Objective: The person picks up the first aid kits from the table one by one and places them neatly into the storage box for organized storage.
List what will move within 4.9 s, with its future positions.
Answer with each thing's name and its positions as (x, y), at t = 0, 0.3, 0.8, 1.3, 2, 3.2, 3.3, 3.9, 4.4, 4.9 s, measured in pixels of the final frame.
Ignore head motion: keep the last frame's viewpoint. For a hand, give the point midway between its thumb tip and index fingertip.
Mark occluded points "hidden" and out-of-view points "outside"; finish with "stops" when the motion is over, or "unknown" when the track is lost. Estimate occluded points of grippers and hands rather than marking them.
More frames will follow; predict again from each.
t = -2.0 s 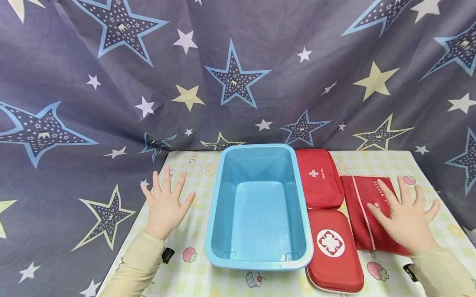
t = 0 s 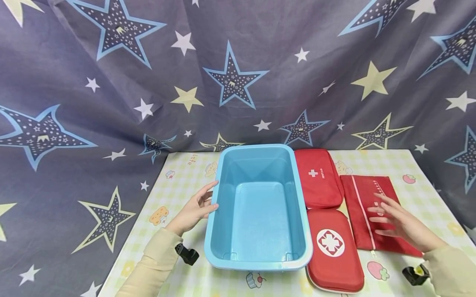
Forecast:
right hand: (370, 200) (364, 204) (353, 211) (345, 222) (341, 225) (327, 234) (326, 234) (323, 234) (318, 232) (324, 229)

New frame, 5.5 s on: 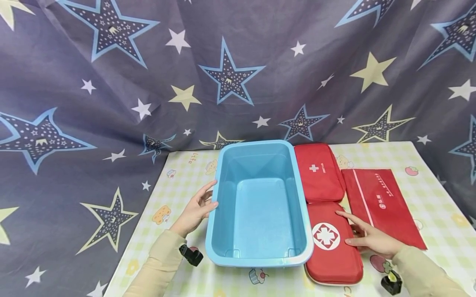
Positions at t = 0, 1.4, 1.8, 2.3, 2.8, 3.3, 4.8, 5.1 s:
red hard-shell first aid case with round white emblem: (330, 243) (330, 242) (331, 240) (332, 238) (336, 236) (338, 231) (346, 204) (347, 200)
right hand: (332, 224) (331, 222) (334, 220) (337, 219) (343, 218) (346, 213) (358, 190) (360, 186)

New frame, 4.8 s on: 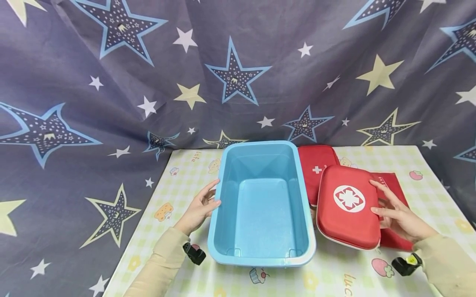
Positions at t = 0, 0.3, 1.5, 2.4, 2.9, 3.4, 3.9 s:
red hard-shell first aid case with round white emblem: (349, 206) (350, 203) (353, 189) (351, 178) (344, 174) (332, 167) (316, 163)
right hand: (362, 193) (363, 189) (370, 176) (370, 165) (363, 160) (351, 153) (333, 149)

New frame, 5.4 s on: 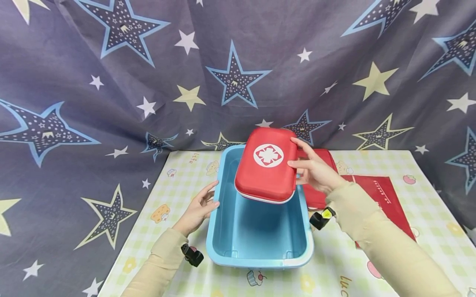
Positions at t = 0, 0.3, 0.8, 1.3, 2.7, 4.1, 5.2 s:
red hard-shell first aid case with round white emblem: (267, 163) (258, 168) (251, 174) (248, 182) (248, 199) (248, 203) (250, 204)
right hand: (283, 149) (274, 154) (263, 159) (256, 167) (244, 184) (248, 187) (251, 184)

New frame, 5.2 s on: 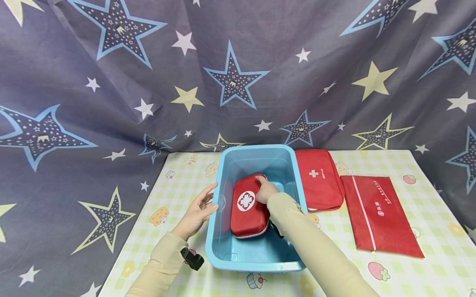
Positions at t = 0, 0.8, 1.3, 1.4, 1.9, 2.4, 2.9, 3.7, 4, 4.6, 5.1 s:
right hand: (250, 186) (237, 185) (235, 181) (235, 178) (241, 163) (250, 155) (265, 157) (284, 171) (292, 176) (304, 183) (310, 188)

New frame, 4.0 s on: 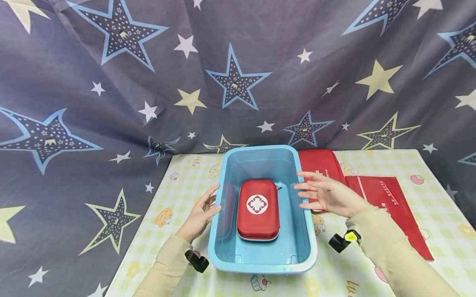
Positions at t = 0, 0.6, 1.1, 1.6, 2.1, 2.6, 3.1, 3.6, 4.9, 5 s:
right hand: (295, 178) (307, 184) (314, 189) (328, 193) (343, 189) (348, 183) (342, 180) (339, 180) (324, 187) (323, 187)

